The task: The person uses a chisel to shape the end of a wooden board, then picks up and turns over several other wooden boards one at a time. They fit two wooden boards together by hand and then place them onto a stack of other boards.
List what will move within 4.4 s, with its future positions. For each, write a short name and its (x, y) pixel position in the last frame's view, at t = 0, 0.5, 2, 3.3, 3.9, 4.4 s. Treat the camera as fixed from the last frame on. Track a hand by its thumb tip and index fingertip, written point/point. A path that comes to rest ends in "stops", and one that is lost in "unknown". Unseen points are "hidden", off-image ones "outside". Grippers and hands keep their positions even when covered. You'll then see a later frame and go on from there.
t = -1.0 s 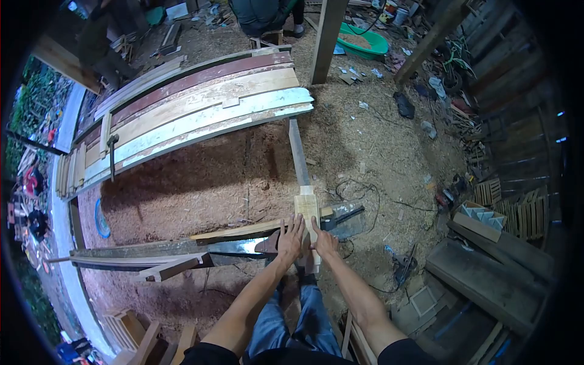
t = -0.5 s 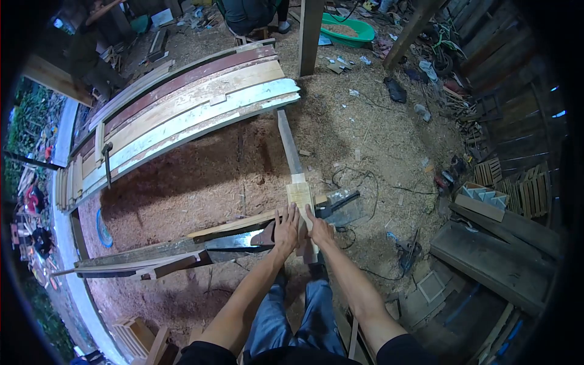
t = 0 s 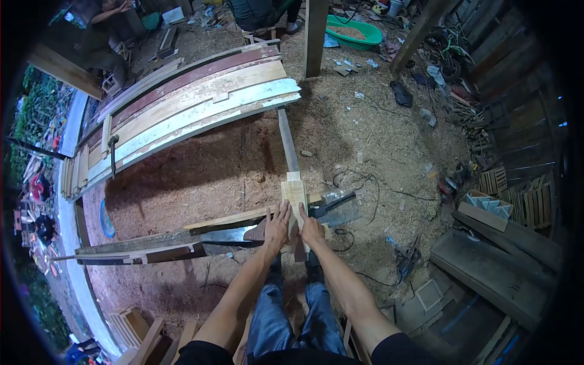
short pale wooden board with tenon ends: (296, 210) (295, 209) (297, 213) (295, 212) (295, 213) (245, 296)
left hand: (287, 244)/(289, 206) (287, 241)/(289, 206) (291, 246)/(287, 214) (291, 244)/(288, 213) (293, 241)/(291, 215) (235, 281)/(238, 270)
right hand: (302, 229)/(300, 202) (304, 226)/(301, 204) (306, 244)/(302, 211) (307, 238)/(302, 208) (303, 240)/(312, 206) (270, 320)/(267, 301)

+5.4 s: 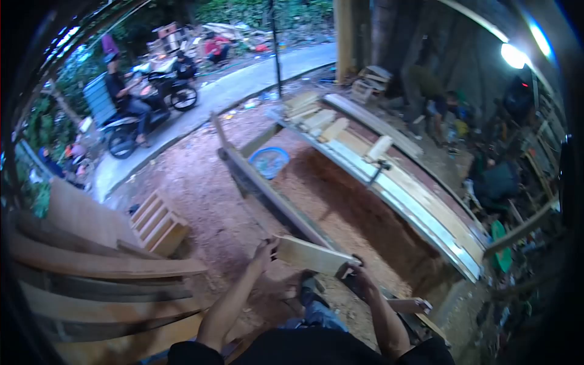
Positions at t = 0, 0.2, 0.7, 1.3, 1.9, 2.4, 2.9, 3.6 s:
short pale wooden board with tenon ends: (312, 256) (303, 244) (313, 266) (380, 362) (446, 339) (446, 334) (443, 337) hidden
left hand: (277, 238)/(277, 239) (270, 229)/(269, 230) (284, 245)/(291, 238) (378, 340)/(377, 339) (437, 341)/(440, 329) (437, 345)/(440, 332) (404, 364)/(403, 357) (275, 301)/(274, 300)
right hand: (349, 261)/(351, 254) (337, 246)/(341, 243) (336, 285)/(350, 283) outside (442, 353)/(439, 352) (435, 352)/(439, 348) outside/(415, 364) (334, 278)/(332, 277)

